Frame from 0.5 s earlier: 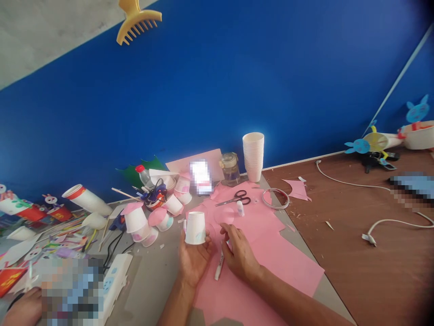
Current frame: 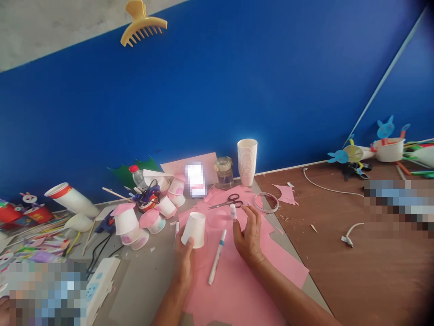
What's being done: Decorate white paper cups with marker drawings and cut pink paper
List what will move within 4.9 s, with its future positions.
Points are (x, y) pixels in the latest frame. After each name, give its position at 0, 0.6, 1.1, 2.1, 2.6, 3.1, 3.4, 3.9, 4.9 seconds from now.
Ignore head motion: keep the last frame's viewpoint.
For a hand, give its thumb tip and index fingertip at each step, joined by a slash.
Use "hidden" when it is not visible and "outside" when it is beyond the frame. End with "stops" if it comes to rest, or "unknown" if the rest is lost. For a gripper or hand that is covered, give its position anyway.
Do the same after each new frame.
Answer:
white paper cup: (194, 230) (204, 234) (198, 230) (205, 237) (202, 238) stops
white glue stick: (233, 212) (225, 220) (223, 221) (232, 207) (234, 206) (230, 208) (241, 203) (248, 199) (244, 203)
black-handled scissors: (228, 203) (228, 203) (228, 203) (228, 203) (228, 203) (228, 203) (228, 203) (232, 200) (219, 202)
left hand: (192, 236)/(188, 225) (204, 241)/(196, 229) (196, 236)/(190, 227) (208, 247)/(201, 232) (197, 238)/(188, 226) (179, 232)/(180, 226) (204, 210)/(204, 205) (235, 199)/(233, 199) (224, 201)/(223, 200)
right hand: (237, 220)/(240, 206) (235, 223)/(228, 211) (233, 224)/(225, 219) (235, 212)/(232, 209) (237, 210)/(235, 204) (233, 216)/(226, 207) (241, 210)/(238, 201) (250, 206)/(246, 197) (244, 208)/(241, 200)

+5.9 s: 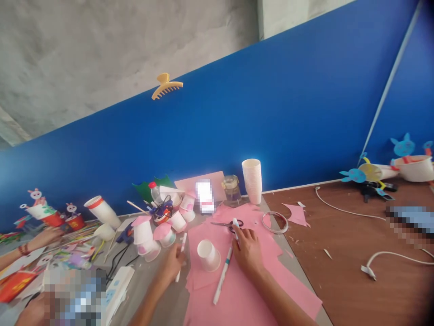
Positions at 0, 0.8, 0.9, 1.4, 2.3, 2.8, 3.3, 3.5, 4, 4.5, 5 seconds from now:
white marker with pink band: (181, 256) (209, 272) (218, 277) (218, 283) (217, 283) (215, 283) (213, 284) (216, 283) (219, 280) (214, 276) (218, 274)
small white marker cap: (185, 237) (211, 241) (222, 249) (224, 252) (222, 251) (223, 252) (223, 251) (224, 252) (244, 231) (233, 243) (231, 245)
left hand: (186, 248)/(183, 252) (207, 262)/(214, 262) (216, 269)/(225, 272) (219, 268)/(228, 273) (218, 264)/(227, 275) (218, 261)/(226, 277) (220, 261)/(228, 262) (221, 261)/(230, 271) (217, 265)/(227, 280) (215, 270)/(220, 271) (211, 270)/(212, 265)
right hand: (238, 238)/(232, 226) (234, 239)/(229, 238) (234, 241)/(227, 248) (220, 253)/(223, 266) (219, 251)/(217, 265) (220, 250)/(215, 265) (218, 250)/(212, 259) (219, 250)/(215, 260) (244, 225)/(239, 234) (229, 242)/(230, 243) (229, 248)/(227, 246)

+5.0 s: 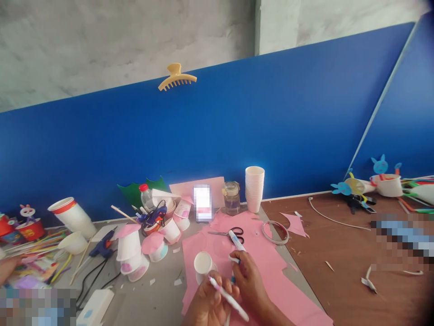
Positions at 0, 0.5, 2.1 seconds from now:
white marker with pink band: (229, 299) (221, 298) (232, 279)
left hand: (219, 294)/(218, 286) (213, 288)/(211, 280) (212, 269)/(202, 253)
right hand: (233, 262)/(230, 260) (231, 277)/(227, 263) (226, 284)/(218, 266)

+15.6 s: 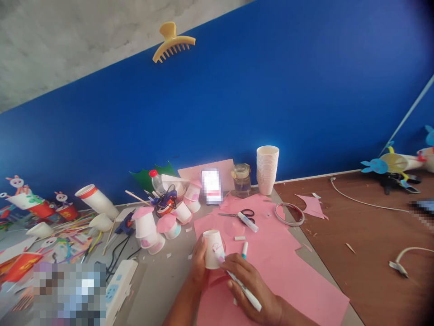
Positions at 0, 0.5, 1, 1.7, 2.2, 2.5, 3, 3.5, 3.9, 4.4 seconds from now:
white marker with pink band: (241, 283) (241, 285) (241, 285) (243, 281) (243, 275) stops
right hand: (231, 284)/(220, 270) (231, 284)/(219, 271) (232, 284)/(219, 272) (234, 276)/(222, 265) (235, 270)/(224, 260) stops

